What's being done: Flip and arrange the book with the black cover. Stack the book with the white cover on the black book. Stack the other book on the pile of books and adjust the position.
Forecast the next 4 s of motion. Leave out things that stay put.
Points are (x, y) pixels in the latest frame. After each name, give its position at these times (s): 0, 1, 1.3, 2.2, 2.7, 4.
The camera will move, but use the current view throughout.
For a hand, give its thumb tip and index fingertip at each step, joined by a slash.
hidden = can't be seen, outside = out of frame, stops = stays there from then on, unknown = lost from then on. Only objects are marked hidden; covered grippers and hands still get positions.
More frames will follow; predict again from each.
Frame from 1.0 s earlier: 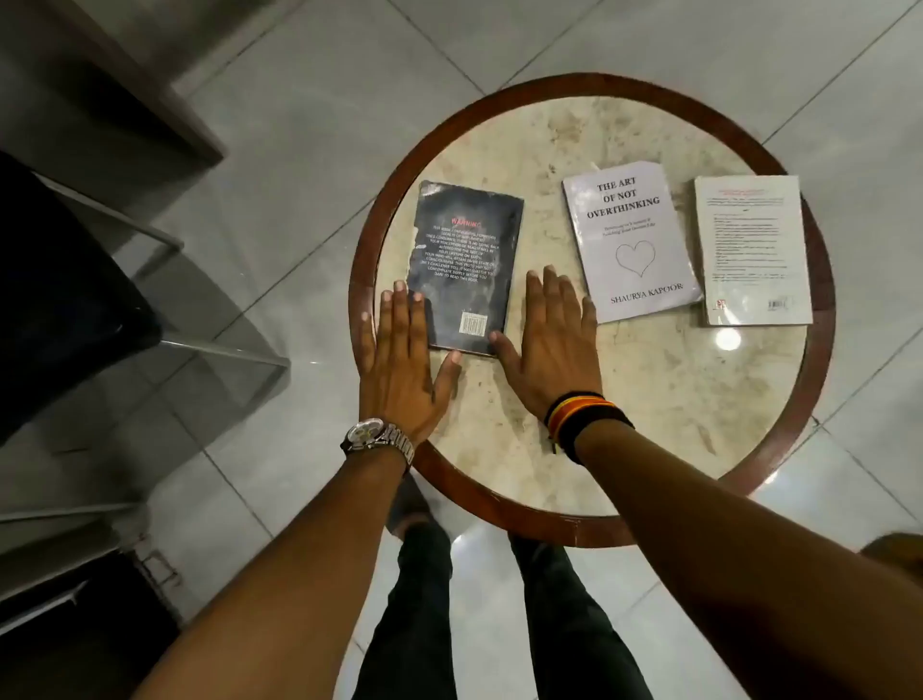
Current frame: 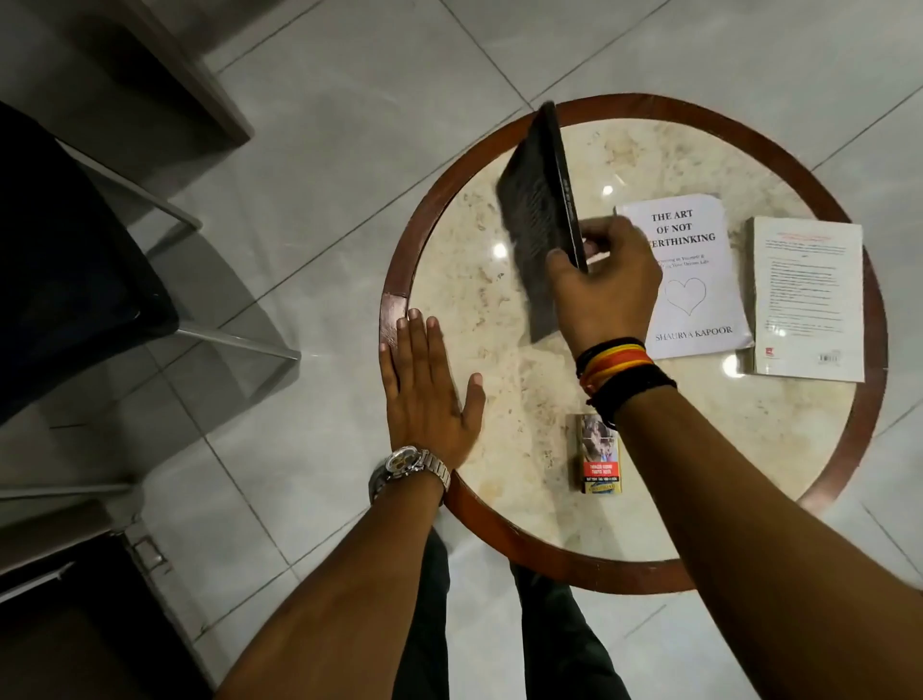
black book, Lucifer Was Innocent: (542, 219) (505, 248) (511, 255) stops
white book, The Art of Not Overthinking: (684, 276) (684, 276) (684, 276) (638, 186) (518, 256) (534, 246)
white book with red title, Don't Believe Everything You Think: (808, 299) (808, 299) (808, 299) (808, 299) (808, 299) (653, 170)
right hand: (561, 244)/(573, 233) (449, 305)/(526, 244) (555, 279)/(615, 253) (682, 193)/(669, 204) (569, 259)/(583, 256) (653, 229)/(686, 154)

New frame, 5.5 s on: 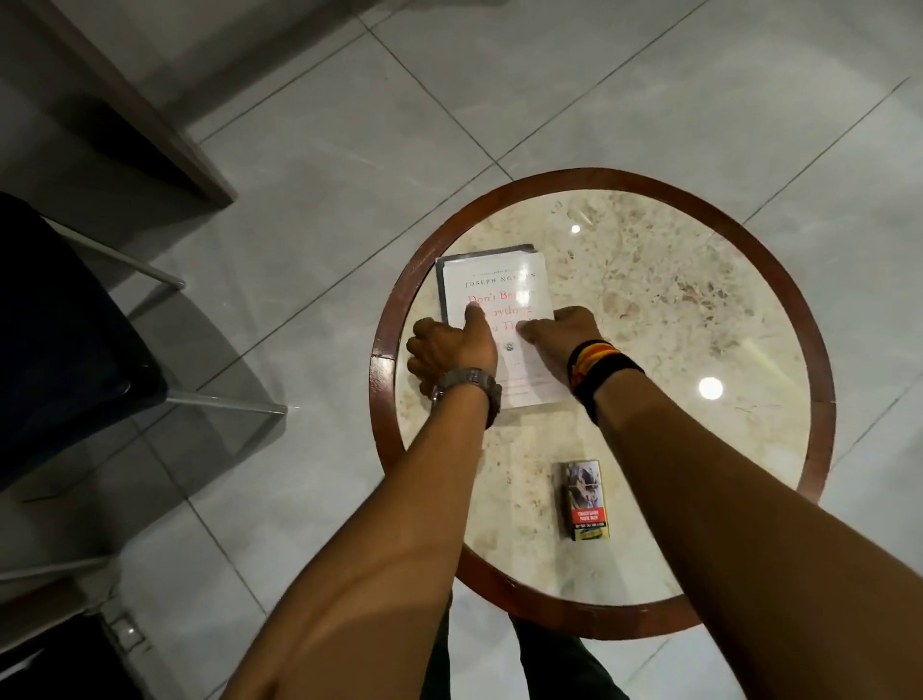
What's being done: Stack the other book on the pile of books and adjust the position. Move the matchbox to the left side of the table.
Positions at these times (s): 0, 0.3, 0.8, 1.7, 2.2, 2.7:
black book, Lucifer Was Innocent: (490, 320) (505, 288) (544, 261) (697, 308) (711, 315) (711, 315)
white book, The Art of Not Overthinking: (496, 326) (510, 295) (544, 277) hidden hidden hidden
white book with red title, Don't Believe Everything You Think: (503, 329) (514, 302) (540, 309) (704, 314) (719, 319) (719, 319)
left hand: (474, 306)/(441, 326) (486, 281)/(468, 286) (507, 314)/(457, 281) (719, 314)/(649, 305) (679, 318)/(625, 304) (482, 427)/(450, 383)
right hand: (519, 324)/(531, 328) (541, 309)/(551, 294) (564, 317)/(580, 285) (746, 298)/(743, 312) (774, 310)/(778, 312) (568, 509)/(619, 477)

